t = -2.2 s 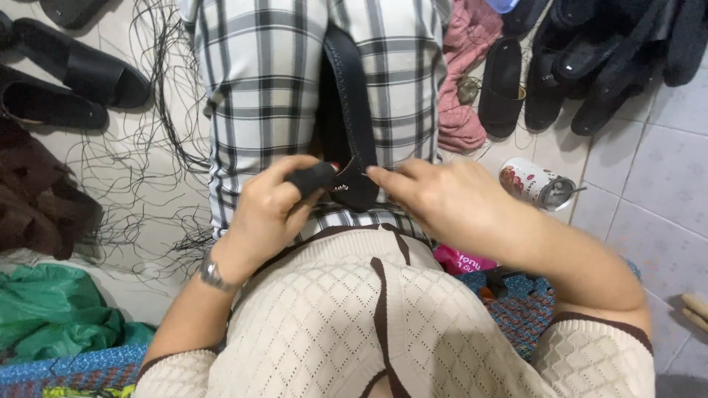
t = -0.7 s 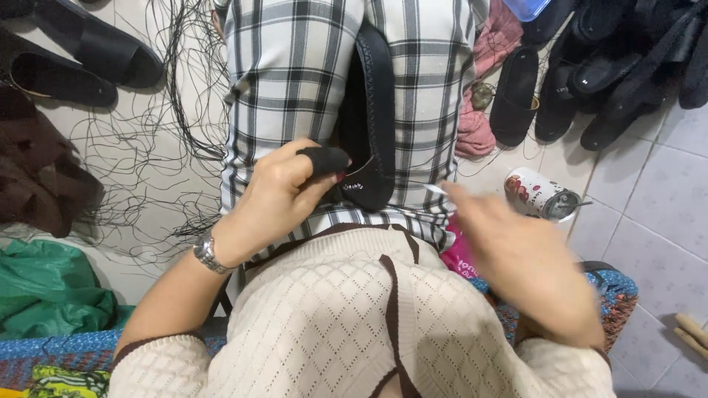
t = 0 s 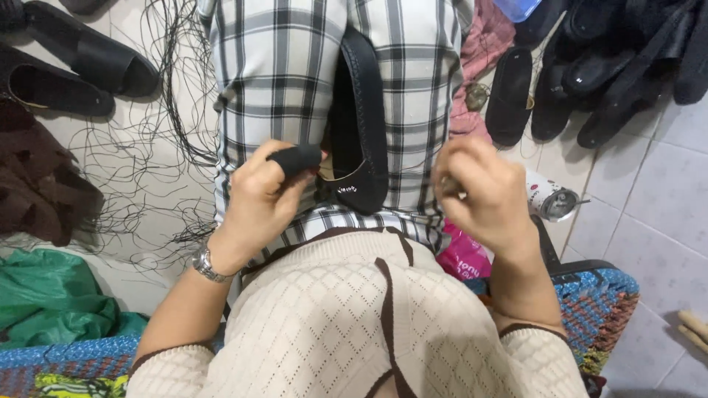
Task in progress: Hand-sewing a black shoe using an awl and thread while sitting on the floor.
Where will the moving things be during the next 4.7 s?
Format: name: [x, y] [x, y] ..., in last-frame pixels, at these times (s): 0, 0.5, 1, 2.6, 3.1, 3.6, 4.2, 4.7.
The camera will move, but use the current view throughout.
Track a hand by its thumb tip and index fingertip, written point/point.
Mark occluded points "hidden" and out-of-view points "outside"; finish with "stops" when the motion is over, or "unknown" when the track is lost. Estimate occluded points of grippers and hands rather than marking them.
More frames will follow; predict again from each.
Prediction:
wooden-handled sewing awl: [451, 187] [436, 182] [545, 176] hidden hidden [437, 194] [409, 199] [417, 181]
black sewing thread: [325, 168] [324, 170] [404, 124] [306, 149] [311, 151] [394, 189] [384, 204] hidden
left hand: [310, 167]/[319, 157] [298, 167]/[299, 163] [202, 144]/[177, 128] [281, 141]/[261, 138] [283, 139]/[277, 134] [305, 209]/[275, 223] [307, 216]/[277, 235] [226, 137]/[200, 161]
right hand: [439, 171]/[441, 177] [454, 166]/[437, 159] [537, 144]/[523, 133] [471, 141]/[459, 135] [689, 198]/outside [411, 195]/[407, 168] [380, 183]/[380, 193] [426, 188]/[403, 167]

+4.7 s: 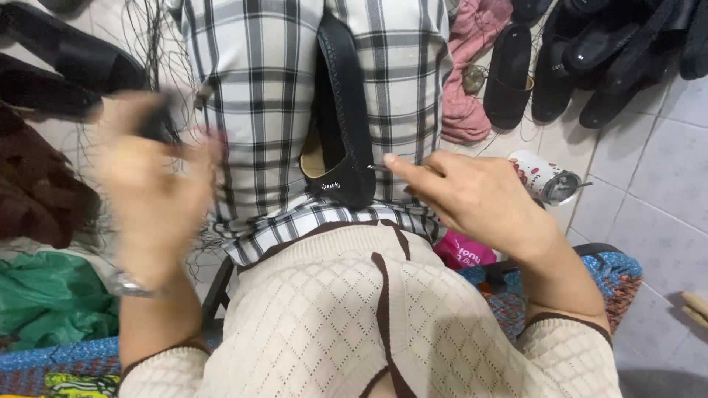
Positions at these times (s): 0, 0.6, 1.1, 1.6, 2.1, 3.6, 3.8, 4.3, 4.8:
wooden-handled sewing awl: [407, 172] [407, 176] [412, 173] [397, 172] [381, 168] [376, 173] [372, 179] [426, 202] [442, 196]
black sewing thread: hidden hidden hidden hidden hidden hidden [329, 163] [385, 190] [309, 167]
left hand: [204, 134]/[178, 161] [342, 188]/[323, 181] [343, 189]/[321, 188] [349, 183]/[330, 186] [347, 180]/[329, 187] [302, 194]/[311, 193] [312, 172]/[305, 170] [320, 186]/[324, 171] [289, 171]/[294, 157]
right hand: [417, 180]/[391, 159] [432, 186]/[382, 164] [437, 183]/[385, 161] [407, 185]/[371, 168] [385, 178]/[364, 169] [364, 191]/[368, 155] [380, 189]/[371, 176] [467, 234]/[415, 196] [415, 218]/[421, 222]

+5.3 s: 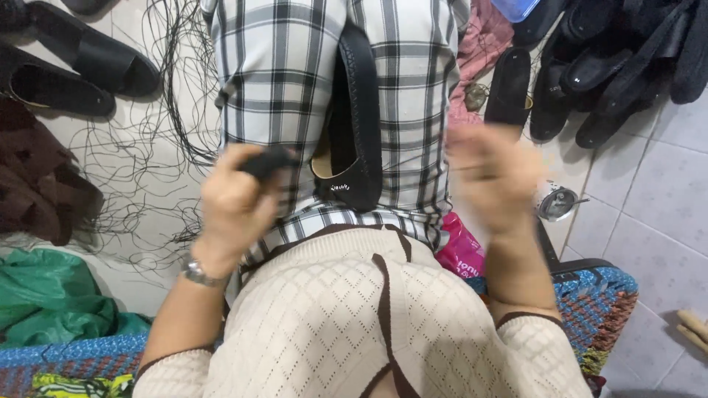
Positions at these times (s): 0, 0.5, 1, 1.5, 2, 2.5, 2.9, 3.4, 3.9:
wooden-handled sewing awl: [441, 204] [432, 210] [423, 216] [430, 161] [436, 177] [416, 178] [402, 188] [393, 186] [377, 182]
black sewing thread: [314, 164] [345, 185] [377, 207] [389, 176] hidden hidden hidden [338, 175] [342, 166]
left hand: [269, 157]/[257, 156] [242, 167]/[227, 150] [303, 268]/[319, 247] [309, 219]/[283, 238] [193, 149]/[186, 168] [336, 191]/[338, 175] [348, 192]/[343, 181] [289, 196]/[281, 196] [316, 185]/[318, 177]
right hand: [492, 143]/[471, 140] [630, 123]/[616, 111] [392, 220]/[390, 228] [387, 154]/[386, 162] [440, 175]/[414, 155] [428, 185]/[383, 168] [414, 199]/[375, 170] [400, 207]/[383, 184] [378, 194]/[382, 187]

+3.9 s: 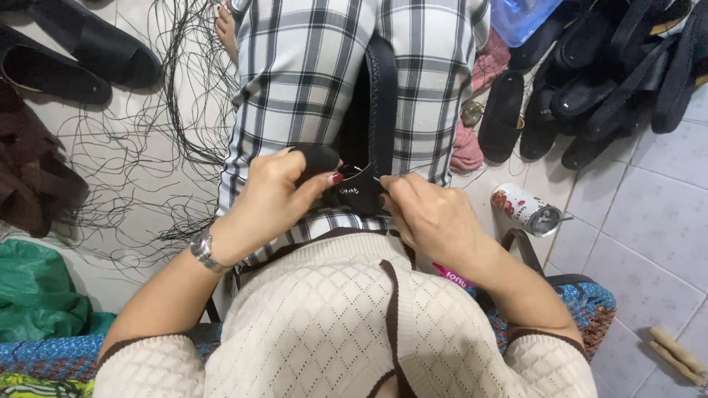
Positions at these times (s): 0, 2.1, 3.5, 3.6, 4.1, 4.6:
wooden-handled sewing awl: [387, 186] [441, 185] [433, 177] stops
black sewing thread: [354, 168] [400, 177] hidden hidden hidden hidden
left hand: [327, 185]/[329, 177] [312, 203]/[288, 211] [352, 196]/[342, 177] stops
right hand: [387, 197]/[391, 190] [424, 183]/[414, 165] [437, 180]/[404, 167] stops

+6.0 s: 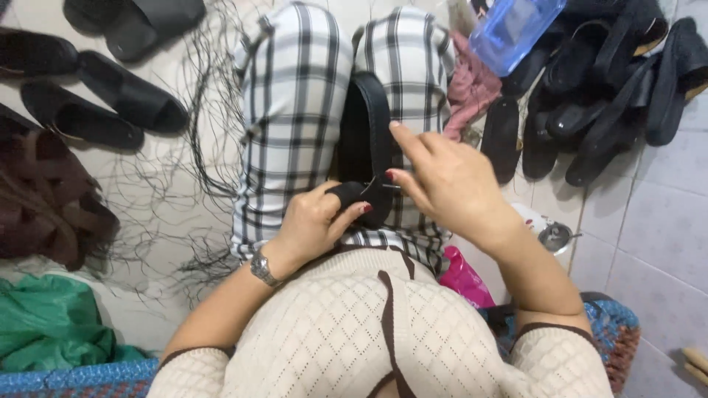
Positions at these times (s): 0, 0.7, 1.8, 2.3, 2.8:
left hand: [362, 207]/[349, 203] [361, 208]/[353, 199] [362, 208]/[355, 198] [363, 209]/[356, 198] [328, 192]/[319, 188]
right hand: [393, 174]/[394, 129] [385, 179]/[394, 131] [384, 182]/[392, 130] [382, 180]/[385, 125] [371, 177]/[376, 119]

